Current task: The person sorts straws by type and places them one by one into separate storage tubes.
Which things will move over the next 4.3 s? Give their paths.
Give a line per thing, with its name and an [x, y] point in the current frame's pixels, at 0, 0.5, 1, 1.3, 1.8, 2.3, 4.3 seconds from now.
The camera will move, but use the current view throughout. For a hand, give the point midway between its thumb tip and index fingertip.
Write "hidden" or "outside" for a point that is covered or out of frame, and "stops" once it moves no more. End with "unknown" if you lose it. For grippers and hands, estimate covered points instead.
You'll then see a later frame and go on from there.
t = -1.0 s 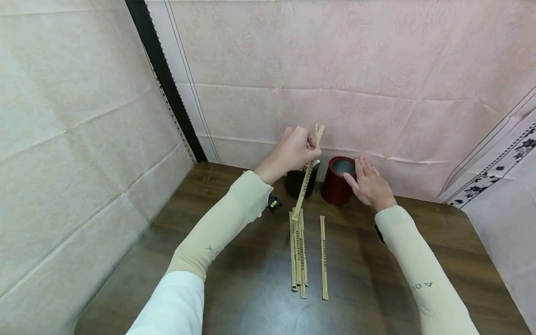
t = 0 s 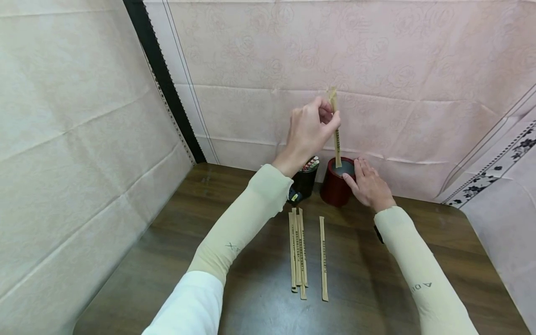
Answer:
paper-wrapped brown straw: [336, 132] [340, 143] [342, 158] [338, 162] [332, 167] stops
left hand: [334, 114] [335, 126] [339, 139] [340, 142] [318, 144] [296, 170] [286, 223]

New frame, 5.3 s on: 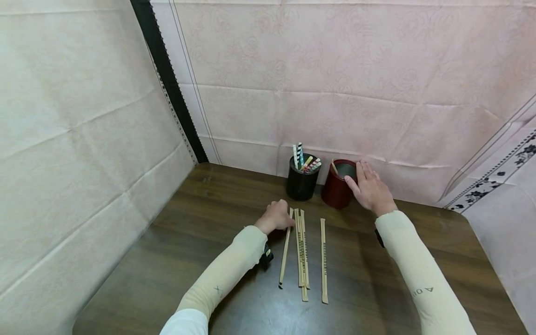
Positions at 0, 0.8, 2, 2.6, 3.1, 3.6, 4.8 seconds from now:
paper-wrapped brown straw: [286, 247] [285, 229] [311, 165] [339, 139] [346, 147] [346, 161] [339, 169]
left hand: [289, 222] [287, 201] [312, 140] [337, 117] [343, 129] [343, 143] [316, 154]

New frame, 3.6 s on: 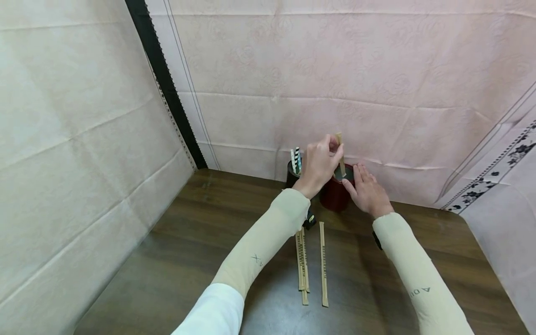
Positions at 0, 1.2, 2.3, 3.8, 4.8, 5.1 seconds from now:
paper-wrapped brown straw: [299, 252] [299, 252] [299, 252] [298, 251] [293, 243] [289, 233]
left hand: [339, 146] [312, 157] [294, 208] [293, 220] [289, 208] [286, 200]

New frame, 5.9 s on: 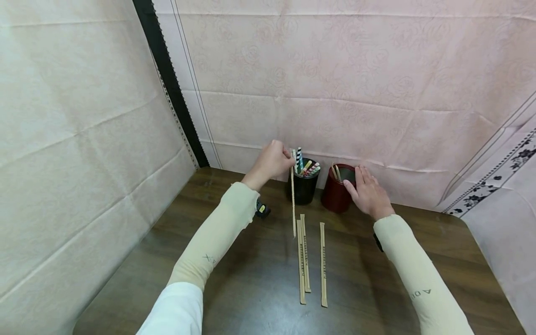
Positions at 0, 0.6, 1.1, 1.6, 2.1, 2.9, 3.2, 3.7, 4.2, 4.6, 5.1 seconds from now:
paper-wrapped brown straw: [293, 195] [315, 149] [332, 130] [340, 132] [341, 157] [332, 169] stops
left hand: [286, 162] [308, 114] [324, 96] [334, 111] [336, 134] [329, 138] [321, 156] [309, 190] [302, 212] [297, 224] [296, 229]

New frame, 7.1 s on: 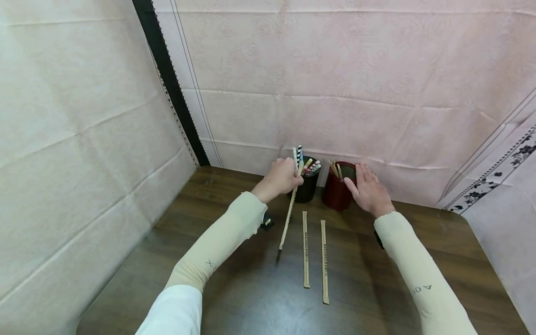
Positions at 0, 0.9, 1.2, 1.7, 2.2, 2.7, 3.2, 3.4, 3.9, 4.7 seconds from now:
paper-wrapped brown straw: [291, 207] [307, 145] [311, 126] [332, 122] [345, 136] [340, 168] stops
left hand: [294, 180] [307, 122] [307, 109] [328, 108] [342, 123] [336, 136] [319, 141] [311, 151] [302, 172] [302, 212]

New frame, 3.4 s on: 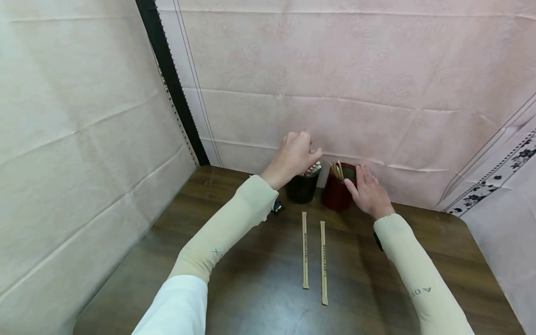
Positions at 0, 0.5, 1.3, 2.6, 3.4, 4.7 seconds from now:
paper-wrapped brown straw: [305, 250] [305, 250] [305, 250] [303, 249] [299, 242] [310, 183]
left hand: [312, 151] [302, 173] [301, 213] [303, 228] [301, 222] [310, 163]

